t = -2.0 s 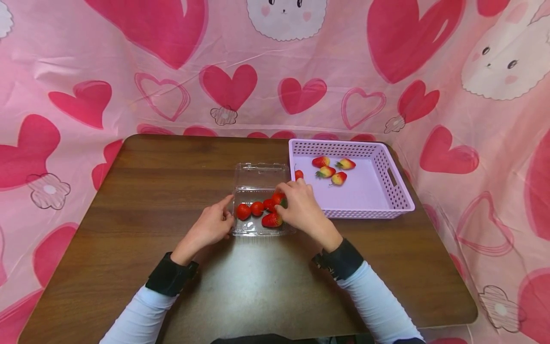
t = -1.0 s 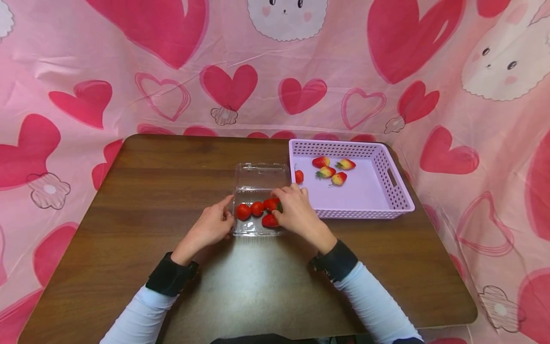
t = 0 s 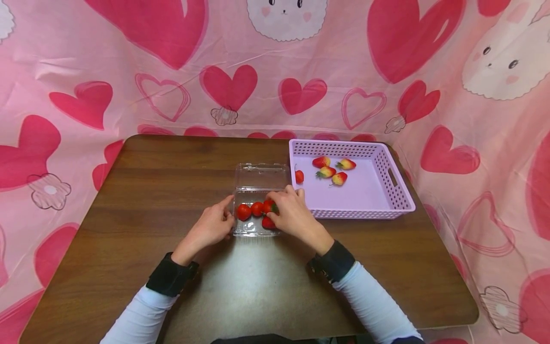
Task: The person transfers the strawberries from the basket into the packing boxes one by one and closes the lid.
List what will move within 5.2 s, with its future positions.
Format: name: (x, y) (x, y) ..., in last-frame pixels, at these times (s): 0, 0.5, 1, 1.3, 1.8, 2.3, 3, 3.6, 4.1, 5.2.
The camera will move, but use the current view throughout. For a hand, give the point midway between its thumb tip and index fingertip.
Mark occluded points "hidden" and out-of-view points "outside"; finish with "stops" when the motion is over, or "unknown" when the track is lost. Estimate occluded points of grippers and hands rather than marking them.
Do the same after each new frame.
right hand: (265, 209) (265, 211) (266, 211) (267, 206) (274, 197) (281, 192) (298, 184) (304, 186) (304, 186) (300, 183)

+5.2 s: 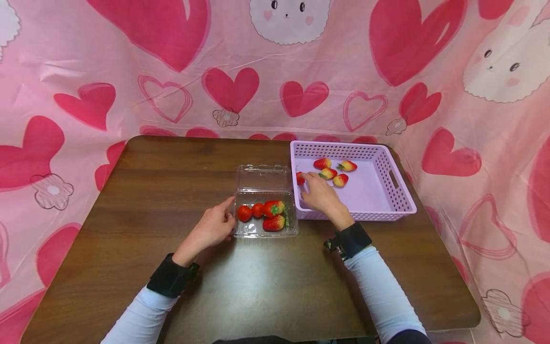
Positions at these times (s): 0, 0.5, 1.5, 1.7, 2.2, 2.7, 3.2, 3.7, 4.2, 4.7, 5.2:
small red strawberry: (300, 179) (300, 178) (301, 182) (301, 182) (302, 183) (303, 188) stops

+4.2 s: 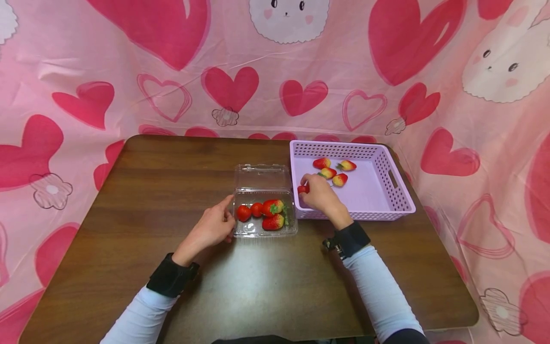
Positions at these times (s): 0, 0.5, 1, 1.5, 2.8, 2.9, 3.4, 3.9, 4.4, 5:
small red strawberry: (303, 189) (304, 188) (306, 188) (307, 184) (296, 183) (295, 184) (289, 188) (281, 192) (272, 199) (261, 208)
right hand: (303, 191) (302, 190) (303, 189) (305, 186) (293, 184) (291, 185) (286, 189) (277, 196) (269, 201) (257, 210)

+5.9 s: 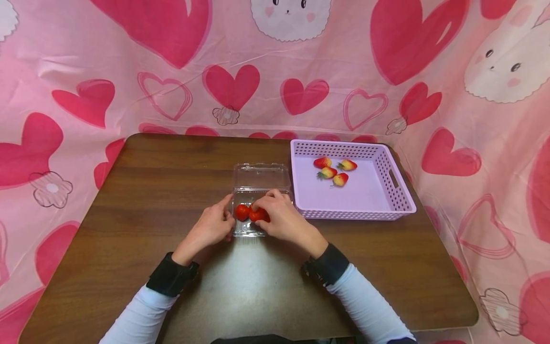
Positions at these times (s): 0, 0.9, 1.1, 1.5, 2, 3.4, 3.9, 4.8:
right hand: (252, 220) (253, 222) (252, 223) (252, 225) (251, 225) (279, 193) (293, 185) (321, 173)

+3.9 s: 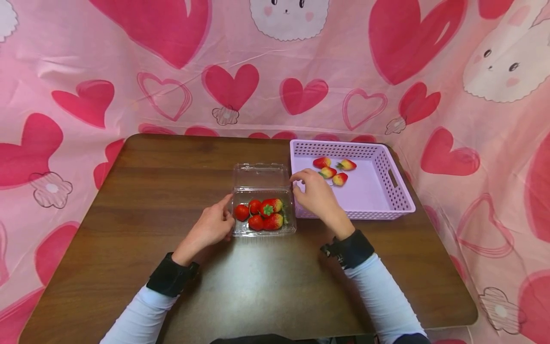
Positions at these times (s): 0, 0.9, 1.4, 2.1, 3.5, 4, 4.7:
right hand: (293, 185) (321, 172) (329, 169) (336, 169) (337, 176) (337, 180) (338, 186)

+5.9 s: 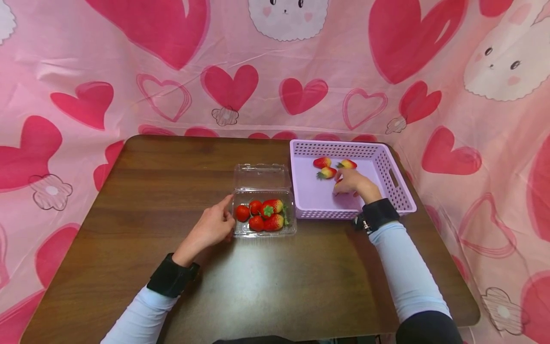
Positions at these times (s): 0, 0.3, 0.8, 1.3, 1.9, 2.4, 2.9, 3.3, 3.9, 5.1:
red and yellow strawberry: (339, 179) (340, 180) (337, 183) (332, 183) (327, 181) (323, 181) (318, 181) (311, 182) (303, 185) (287, 197)
right hand: (336, 187) (338, 187) (336, 187) (331, 186) (325, 183) (323, 180) (317, 181) (310, 183) (300, 186) (282, 198)

